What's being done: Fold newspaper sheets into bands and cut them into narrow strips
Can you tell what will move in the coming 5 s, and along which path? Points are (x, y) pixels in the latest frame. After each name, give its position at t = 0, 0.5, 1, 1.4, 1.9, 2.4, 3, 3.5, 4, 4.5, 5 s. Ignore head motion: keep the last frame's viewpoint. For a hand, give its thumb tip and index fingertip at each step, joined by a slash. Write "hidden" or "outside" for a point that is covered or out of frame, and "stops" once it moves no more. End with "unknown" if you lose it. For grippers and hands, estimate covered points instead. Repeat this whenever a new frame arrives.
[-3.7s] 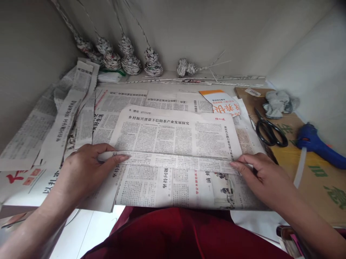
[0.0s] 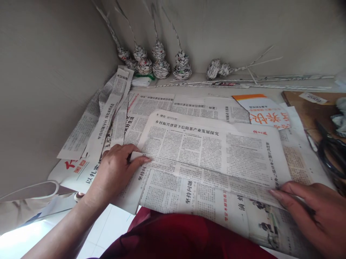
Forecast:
newspaper sheet with folded edge: (207, 154) (207, 155) (205, 153) (203, 151) (198, 150) (202, 149) (208, 154) (207, 155) (207, 160) stops
left hand: (147, 156)/(139, 153) (146, 169)/(160, 162) (180, 219)/(181, 167) (182, 224)/(181, 169) (191, 225)/(206, 182) (189, 220)/(203, 181) (192, 225)/(203, 180) (169, 220)/(166, 167) (164, 227)/(157, 164) (162, 222)/(161, 167) (192, 242)/(190, 179)

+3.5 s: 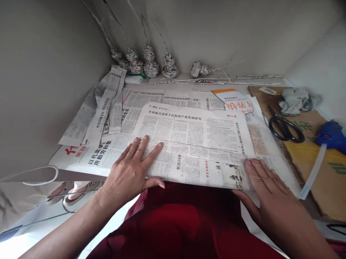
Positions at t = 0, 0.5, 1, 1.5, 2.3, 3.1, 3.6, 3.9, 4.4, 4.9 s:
left hand: (163, 185)/(160, 144) (160, 188)/(152, 141) (158, 185)/(155, 144) (182, 196)/(179, 151) (192, 151)/(188, 145) (182, 148)/(172, 145) (164, 147)/(154, 140) (152, 143)/(142, 139) (147, 143)/(136, 139) (137, 141)/(131, 133)
right hand: (236, 190)/(247, 161) (235, 189)/(246, 160) (232, 191)/(245, 161) (210, 189)/(219, 156) (188, 189)/(198, 151) (191, 184)/(191, 154) (192, 181)/(188, 153) (192, 181)/(187, 152) (194, 180)/(187, 153) (197, 180)/(188, 153)

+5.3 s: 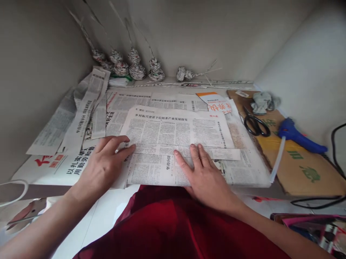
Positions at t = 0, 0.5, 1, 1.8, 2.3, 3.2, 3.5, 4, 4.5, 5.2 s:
left hand: (117, 153)/(135, 149) (165, 193)/(166, 151) (145, 196)/(133, 148) (163, 196)/(149, 150) (155, 188)/(151, 147) (157, 187)/(156, 150) (158, 189)/(155, 150) (170, 193)/(171, 154) (167, 187)/(172, 155) (171, 191)/(172, 154)
right hand: (188, 178)/(176, 152) (182, 178)/(177, 152) (186, 177)/(176, 154) (186, 175)/(177, 154) (178, 182)/(180, 152) (199, 183)/(213, 148) (214, 172)/(222, 146) (226, 165)/(228, 145) (196, 188)/(194, 159) (222, 158)/(226, 153)

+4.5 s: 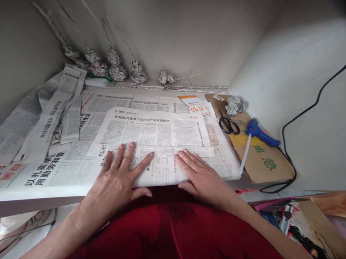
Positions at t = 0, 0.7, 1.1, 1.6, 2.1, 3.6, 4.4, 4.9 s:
left hand: (148, 189)/(152, 155) (152, 193)/(153, 155) (152, 193)/(154, 154) (151, 191)/(153, 154) (150, 190)/(153, 155) (144, 189)/(154, 155) (142, 184)/(153, 154) (141, 181)/(152, 154)
right hand: (176, 186)/(175, 158) (199, 155)/(204, 151) (197, 151)/(207, 153) (197, 151)/(207, 152) (209, 150)/(208, 147) (191, 152)/(200, 149) (164, 185)/(167, 157) (183, 172)/(194, 145)

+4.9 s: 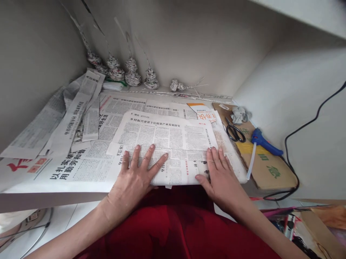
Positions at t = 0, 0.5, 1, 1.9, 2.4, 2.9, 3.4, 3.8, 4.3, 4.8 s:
left hand: (154, 182)/(167, 155) (160, 193)/(159, 155) (157, 180)/(144, 147) (139, 169)/(132, 147) (144, 148)/(139, 148) (130, 130)/(132, 122) (175, 164)/(172, 154) (182, 169)/(175, 155) (195, 165)/(188, 153) (193, 169)/(182, 155)
right hand: (194, 174)/(204, 149) (180, 186)/(184, 155) (192, 182)/(194, 153) (192, 182)/(196, 153) (200, 172)/(199, 152) (203, 181)/(198, 166) (205, 173)/(201, 161) (205, 171)/(201, 161) (202, 174)/(197, 172) (231, 128)/(236, 132)

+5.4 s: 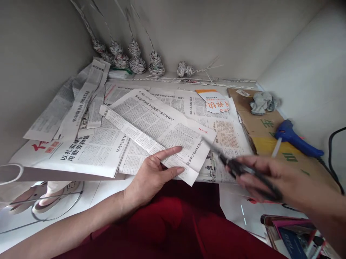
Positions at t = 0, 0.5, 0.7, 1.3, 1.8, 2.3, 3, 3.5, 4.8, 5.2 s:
newspaper sheet with folded edge: (161, 133) (161, 135) (161, 134) (164, 134) (164, 134) (166, 137) (168, 137) (172, 140) (177, 142) (182, 144)
black scissors: (241, 170) (228, 205) (224, 201) (223, 200) (220, 198) (214, 192) (216, 194) (215, 190) (207, 187) (212, 188)
left hand: (186, 169)/(181, 149) (186, 171)/(182, 151) (185, 172)/(182, 152) (185, 171)/(182, 151) (185, 172)/(183, 151) (186, 176)/(186, 153) (178, 164)/(175, 146) (181, 169)/(180, 150) (183, 173)/(182, 149) (174, 159)/(171, 140)
right hand: (235, 176)/(232, 176) (223, 218)/(227, 218) (217, 213)/(220, 214) (213, 211)/(227, 212) (213, 212)/(222, 211) (205, 196)/(219, 204) (209, 203)/(221, 210) (200, 198)/(208, 201) (193, 196)/(183, 165) (197, 199)/(189, 164)

